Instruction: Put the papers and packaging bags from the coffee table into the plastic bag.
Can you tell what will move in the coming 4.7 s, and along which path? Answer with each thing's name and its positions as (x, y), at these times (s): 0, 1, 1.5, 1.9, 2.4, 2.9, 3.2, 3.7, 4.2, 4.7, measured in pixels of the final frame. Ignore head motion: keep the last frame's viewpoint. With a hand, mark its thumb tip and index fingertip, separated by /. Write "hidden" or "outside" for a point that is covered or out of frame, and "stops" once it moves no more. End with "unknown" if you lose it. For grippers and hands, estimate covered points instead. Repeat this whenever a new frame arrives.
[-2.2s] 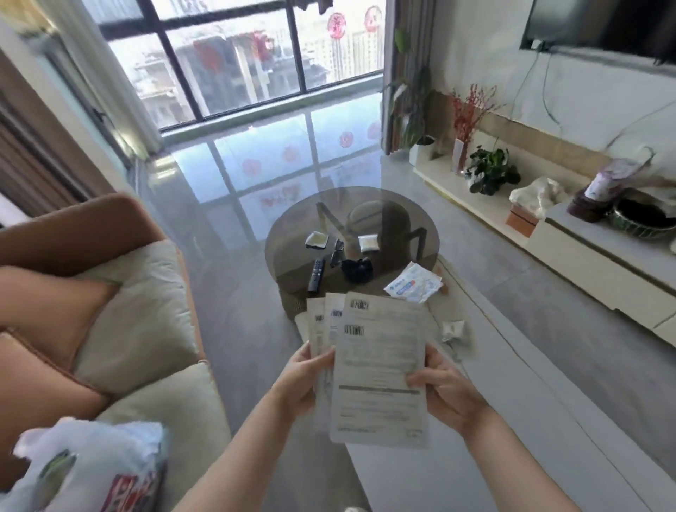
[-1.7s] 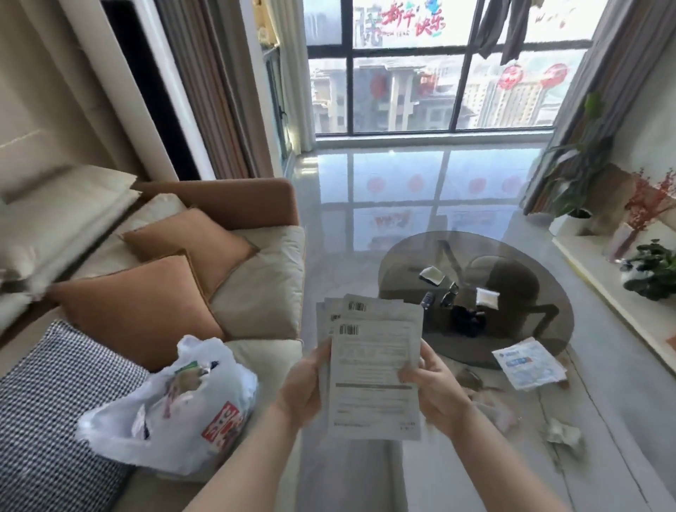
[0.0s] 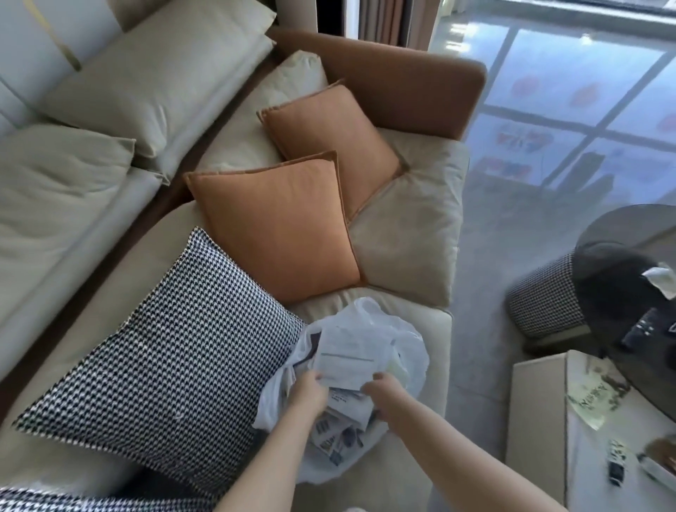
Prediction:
stack of white printed packets: (349, 364) (360, 379) stops
long green illustrated packet: hidden (590, 392) (590, 392) (590, 392) (590, 392) (595, 397) (597, 426) (624, 447) outside (613, 394)
leaf-patterned cream tube: hidden (617, 462) (617, 462) (617, 462) (618, 453) (655, 483) outside outside outside (669, 392)
slim white box: hidden outside outside outside outside outside (675, 486) outside outside (657, 399)
left hand: (319, 385)/(320, 372) (611, 478)/(594, 467) outside outside/(662, 440) (614, 401)/(597, 384) (599, 406)/(578, 383) (603, 442)/(580, 421) (623, 457)/(615, 447) outside (580, 410)/(581, 399)
right hand: (366, 387)/(368, 373) (654, 497)/(636, 477) outside outside (623, 454)/(633, 457) (646, 475)/(654, 482) outside outside outside (652, 394)/(633, 373)

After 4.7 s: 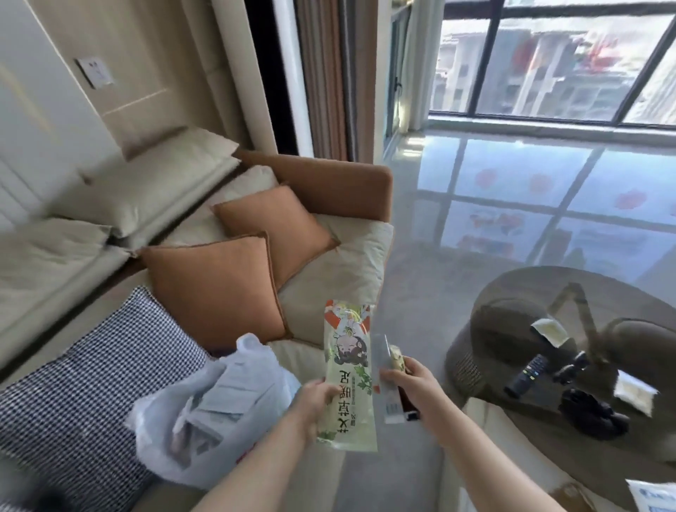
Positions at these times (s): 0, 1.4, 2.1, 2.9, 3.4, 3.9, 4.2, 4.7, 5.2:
long green illustrated packet: (348, 375) (220, 426) (206, 406) (213, 400) stops
leaf-patterned cream tube: (400, 378) (232, 382) (249, 387) hidden hidden hidden hidden hidden hidden
slim white box: (390, 382) (216, 382) (231, 383) hidden hidden hidden hidden hidden hidden
brown case with green tab: (571, 497) (571, 497) (571, 497) (571, 497) (571, 497) (571, 497) (571, 497) (571, 497) outside
small red and white packet: outside outside outside outside outside outside outside outside (552, 497)
left hand: (338, 393)/(345, 387) (177, 419)/(175, 415) (218, 404)/(219, 396) (475, 478)/(463, 473) outside outside outside/(570, 508) (567, 507)/(552, 502) (557, 504)/(547, 493)
right hand: (379, 376)/(383, 366) (225, 378)/(229, 381) (248, 390)/(256, 382) (497, 492)/(495, 489) outside outside outside outside outside

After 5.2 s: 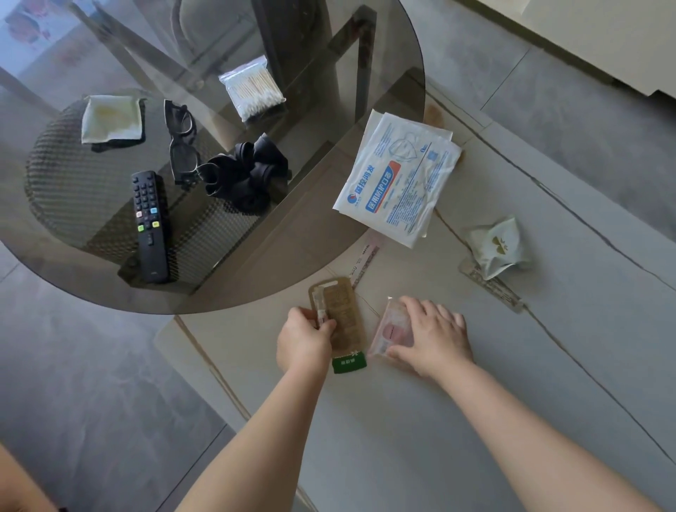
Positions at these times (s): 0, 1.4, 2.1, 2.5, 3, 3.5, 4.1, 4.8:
brown case with green tab: (339, 320) (387, 285) (358, 425) outside hidden hidden hidden outside
small red and white packet: (321, 315) (384, 274) (348, 394) outside hidden hidden hidden outside
pink translucent case: (397, 331) (425, 337) (455, 419) outside hidden hidden hidden hidden
thin pink sachet: (364, 262) (369, 256) (333, 368) hidden hidden hidden hidden hidden
left hand: (329, 315)/(314, 318) (381, 281)/(372, 283) (360, 435)/(329, 372) outside unknown
right hand: (383, 340)/(401, 296) (438, 327)/(449, 312) (470, 414)/(473, 402) outside unknown

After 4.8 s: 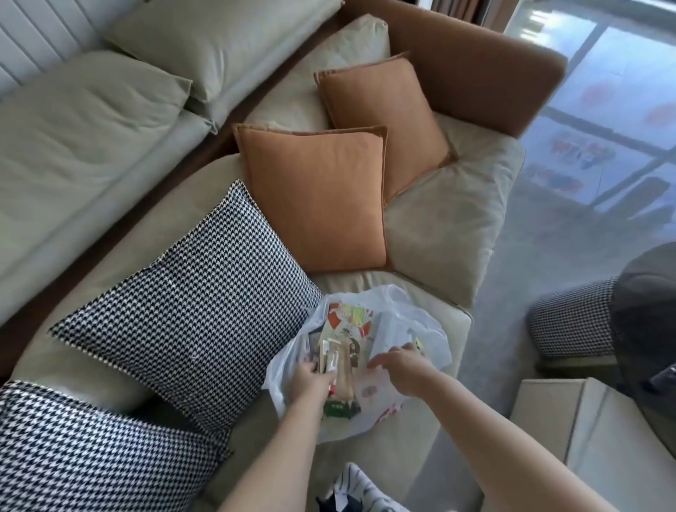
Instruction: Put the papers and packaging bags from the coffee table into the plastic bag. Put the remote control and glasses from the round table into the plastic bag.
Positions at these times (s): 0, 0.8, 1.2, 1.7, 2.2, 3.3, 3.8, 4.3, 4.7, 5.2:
brown case with green tab: (338, 375) (354, 354) stops
small red and white packet: (331, 361) (352, 345) (352, 345) hidden hidden hidden hidden hidden hidden hidden
left hand: (332, 374)/(321, 365) (395, 389)/(389, 379) (633, 494)/(616, 485) outside outside outside outside outside outside outside
right hand: (395, 364)/(365, 361) (451, 390)/(450, 397) (674, 506)/outside outside outside outside outside outside outside outside

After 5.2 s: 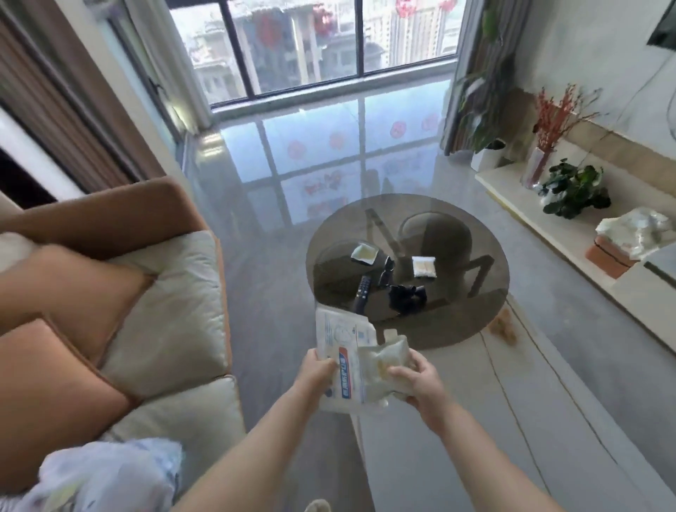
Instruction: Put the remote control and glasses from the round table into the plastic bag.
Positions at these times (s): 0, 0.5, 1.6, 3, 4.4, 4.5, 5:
white and blue mask packets: (344, 359) (129, 456) outside outside stops
pale green pouch: (384, 369) (184, 438) outside (74, 495) stops
left hand: (335, 365)/(335, 355) (114, 475)/(117, 466) outside outside/(51, 507) (397, 312)/(399, 312) (402, 302)/(402, 300) (412, 293)/(414, 279)
right hand: (385, 371)/(388, 350) (154, 466)/(166, 419) outside (76, 485)/(88, 462) (435, 319)/(435, 319) (440, 313)/(440, 314) (432, 309)/(442, 303)

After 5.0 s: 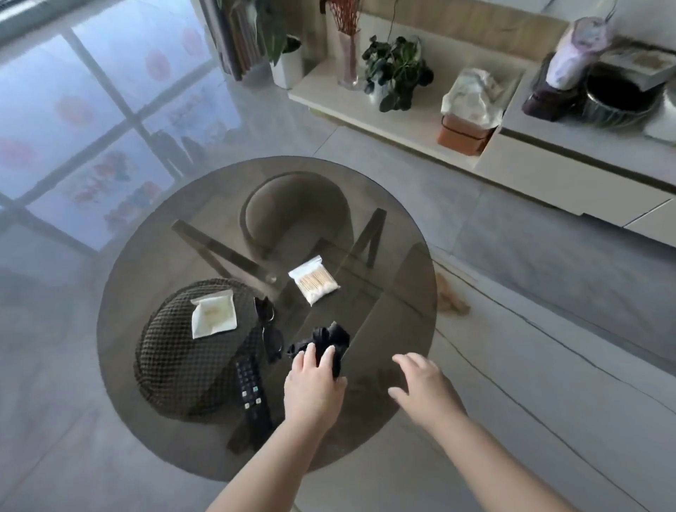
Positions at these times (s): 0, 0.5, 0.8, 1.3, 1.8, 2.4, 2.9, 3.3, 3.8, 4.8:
black scrunchie: (322, 344) (356, 332) (392, 322) (393, 324) (393, 330) (354, 474) outside hidden hidden hidden
tan plush hair clip: (449, 297) (449, 297) (449, 297) (444, 291) (455, 344) (426, 442) hidden hidden hidden hidden
left hand: (343, 371)/(329, 337) (363, 346)/(353, 310) (401, 335)/(391, 304) (398, 338)/(391, 300) (400, 345)/(389, 311) (389, 480)/(341, 452) unknown
right hand: (390, 381)/(393, 351) (387, 362)/(397, 331) (420, 334)/(427, 309) (442, 303)/(453, 279) (458, 352)/(461, 349) (438, 458)/(424, 445) unknown

